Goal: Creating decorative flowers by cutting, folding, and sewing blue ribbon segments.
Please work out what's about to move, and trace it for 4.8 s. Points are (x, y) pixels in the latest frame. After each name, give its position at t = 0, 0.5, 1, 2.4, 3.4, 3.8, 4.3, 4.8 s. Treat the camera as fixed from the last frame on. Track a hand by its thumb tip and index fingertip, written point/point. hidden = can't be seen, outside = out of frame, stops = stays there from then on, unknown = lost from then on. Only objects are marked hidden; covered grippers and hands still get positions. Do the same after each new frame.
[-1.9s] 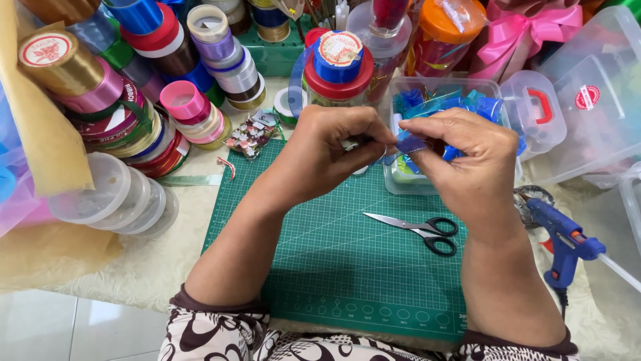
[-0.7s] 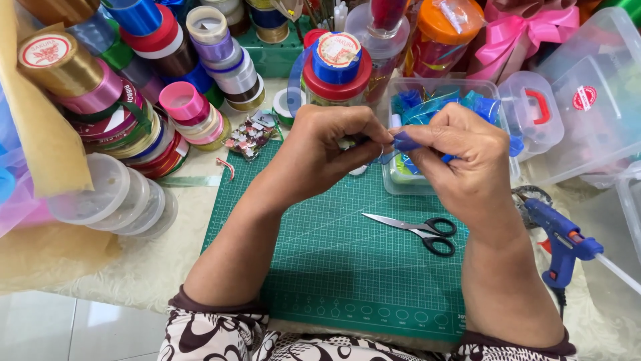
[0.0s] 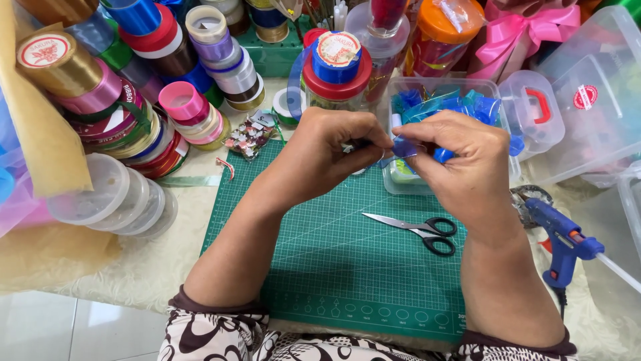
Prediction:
sheer blue ribbon flower piece: (404, 147) (396, 143) (405, 144) (411, 194) (393, 163) (383, 155) (381, 154) (375, 155)
sewing needle with white thread: (392, 143) (388, 140) (429, 123) (525, 99) (381, 138) (371, 124) (376, 123) (384, 121)
left hand: (388, 151)/(389, 149) (385, 147)/(382, 147) (393, 147)/(392, 143) (398, 197)/(397, 193) (391, 149)/(387, 145) (383, 130)/(376, 130) (387, 132)/(379, 128) (393, 128)/(393, 141)
right hand: (396, 141)/(396, 131) (391, 149)/(388, 133) (456, 106)/(452, 111) (552, 68)/(551, 73) (395, 164)/(393, 157) (408, 146)/(412, 146) (420, 134)/(426, 140) (431, 129)/(439, 140)

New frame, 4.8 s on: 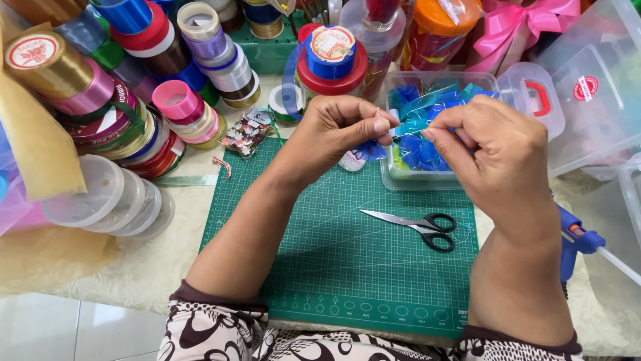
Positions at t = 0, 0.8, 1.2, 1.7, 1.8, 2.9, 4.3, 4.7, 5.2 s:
sheer blue ribbon flower piece: (371, 150) (391, 215) (382, 170) (376, 157) (376, 155) (372, 153) (370, 128) (400, 157) (395, 157)
sewing needle with white thread: (380, 116) (449, 152) (401, 128) (392, 116) (393, 115) (388, 128) (407, 127) (418, 137) (410, 139)
left hand: (388, 123)/(389, 136) (417, 206)/(417, 202) (401, 142)/(393, 141) (392, 131)/(384, 128) (392, 129)/(383, 126) (388, 127)/(382, 126) (393, 119)/(391, 98) (411, 137)/(413, 109) (405, 123)/(408, 122)
right hand: (427, 123)/(436, 134) (500, 89)/(477, 94) (405, 113)/(399, 92) (399, 122)/(394, 120) (403, 117)/(400, 124) (386, 135)/(391, 134) (409, 114)/(409, 124) (425, 133)/(424, 132) (409, 125)/(411, 132)

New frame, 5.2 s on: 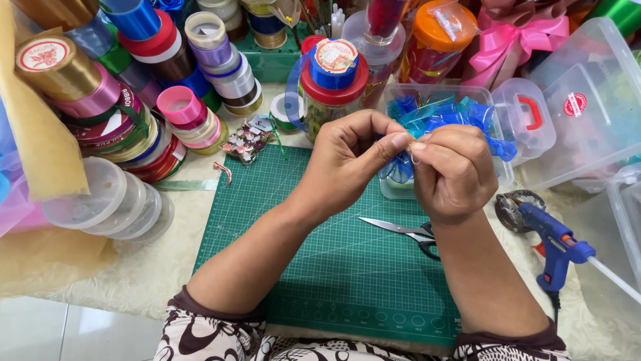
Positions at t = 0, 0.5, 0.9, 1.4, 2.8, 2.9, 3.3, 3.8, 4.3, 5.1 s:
sheer blue ribbon flower piece: (398, 167) (385, 147) (384, 145) (385, 162) (390, 195) (391, 195) (390, 184) (393, 174) (393, 164) (379, 163)
sewing needle with white thread: (413, 150) (406, 147) (404, 141) (417, 131) (410, 146) (410, 146) (410, 136) (405, 137) (402, 131) (390, 137)
left hand: (408, 135)/(411, 134) (379, 110)/(388, 121) (375, 109)/(382, 122) (388, 117)/(392, 134) (412, 160)/(415, 160) (411, 161)/(414, 157) (403, 152)/(403, 145) (404, 146)/(399, 143) (397, 137)/(397, 132) (388, 131)/(388, 128)
right hand: (411, 137)/(413, 144) (422, 143)/(430, 151) (415, 139)/(424, 145) (434, 123)/(443, 128) (421, 123)/(425, 133) (419, 126)/(421, 134) (424, 127)/(420, 127) (411, 142)/(405, 150) (412, 137)/(409, 139) (400, 143)/(396, 141)

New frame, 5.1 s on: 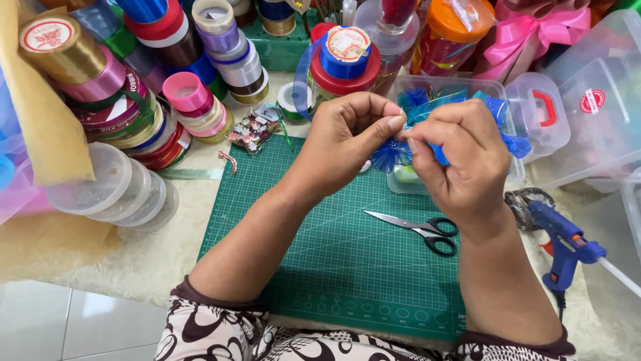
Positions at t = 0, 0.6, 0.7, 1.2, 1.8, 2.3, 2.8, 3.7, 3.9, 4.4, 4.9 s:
sheer blue ribbon flower piece: (392, 154) (384, 157) (383, 158) (390, 161) (388, 150) (385, 140) (392, 150) (413, 168) (412, 169) (412, 167) (407, 150)
sewing needle with white thread: (405, 128) (398, 137) (398, 139) hidden hidden (406, 137) (426, 140) (434, 145) (434, 147) (432, 145) (450, 145)
left hand: (403, 122)/(402, 119) (398, 128)/(399, 126) (399, 131)/(400, 129) (399, 140)/(403, 141) (398, 132)/(399, 133) (401, 148)/(408, 107) (415, 145)/(403, 105) (428, 148)/(426, 123) (428, 146)/(415, 140) (425, 137)/(419, 142) (397, 110)/(400, 119)
right hand: (416, 134)/(410, 133) (402, 141)/(401, 139) (396, 141)/(399, 141) (399, 146)/(419, 120) (393, 123)/(397, 133) (417, 127)/(420, 133) (436, 143)/(433, 142) (438, 148)/(442, 145) (437, 148)/(440, 148) (437, 143)/(438, 148) (441, 141)/(460, 142)

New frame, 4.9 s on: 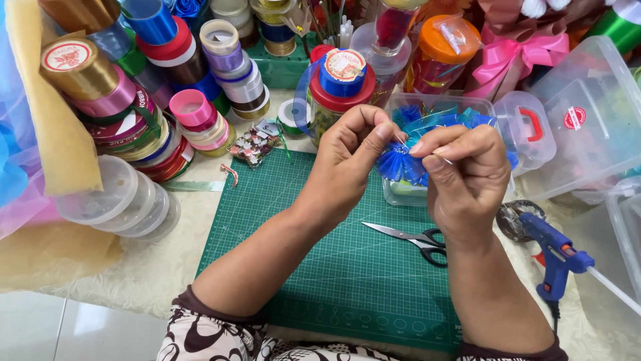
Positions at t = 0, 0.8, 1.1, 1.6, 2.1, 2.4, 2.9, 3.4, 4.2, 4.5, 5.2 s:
sheer blue ribbon flower piece: (399, 162) (393, 187) (396, 202) (399, 194) (400, 189) (405, 184) (400, 178) (396, 185) (393, 188) (390, 189) (378, 182)
sewing needle with white thread: (439, 157) (421, 156) (421, 158) (422, 144) (411, 149) (413, 146) (411, 154) (412, 158) (405, 165) (404, 161) hidden
left hand: (389, 126)/(392, 134) (408, 154)/(408, 140) (417, 170)/(420, 170) (412, 161)/(412, 158) (411, 155)/(410, 151) (410, 154)/(411, 151) (405, 149)/(402, 148) (404, 157)/(395, 155) (406, 162)/(401, 162) (407, 163)/(400, 163) (388, 156)/(378, 124)
right hand: (430, 155)/(447, 155) (435, 144)/(443, 141) (424, 143)/(429, 147) (433, 134)/(435, 138) (418, 154)/(415, 158) (423, 146)/(420, 158) (424, 146)/(420, 160) (430, 141)/(427, 143) (409, 163)/(410, 159) (405, 166)/(408, 159) (394, 161)/(383, 141)

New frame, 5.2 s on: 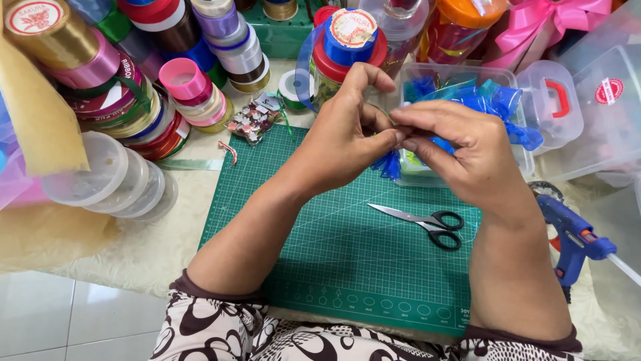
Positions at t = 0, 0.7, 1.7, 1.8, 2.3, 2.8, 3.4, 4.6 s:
sheer blue ribbon flower piece: (389, 162) (390, 147) (406, 142) (410, 145) (420, 156) (418, 153) (401, 123) (389, 120)
sewing needle with white thread: hidden hidden (414, 125) (418, 126) hidden hidden (417, 103) (423, 102)
left hand: (401, 133)/(391, 97) (384, 120)/(382, 78) (393, 109)/(393, 71) (401, 111)/(397, 74) (425, 133)/(433, 107) (424, 119)/(420, 127) (390, 81)/(393, 89) (383, 75)/(386, 81)
right hand: (408, 139)/(396, 116) (391, 125)/(398, 128) (427, 124)/(426, 126) (438, 128)/(432, 129) (430, 140)/(439, 133) (443, 141)/(438, 127) (431, 105)/(424, 98) (439, 101)/(436, 101)

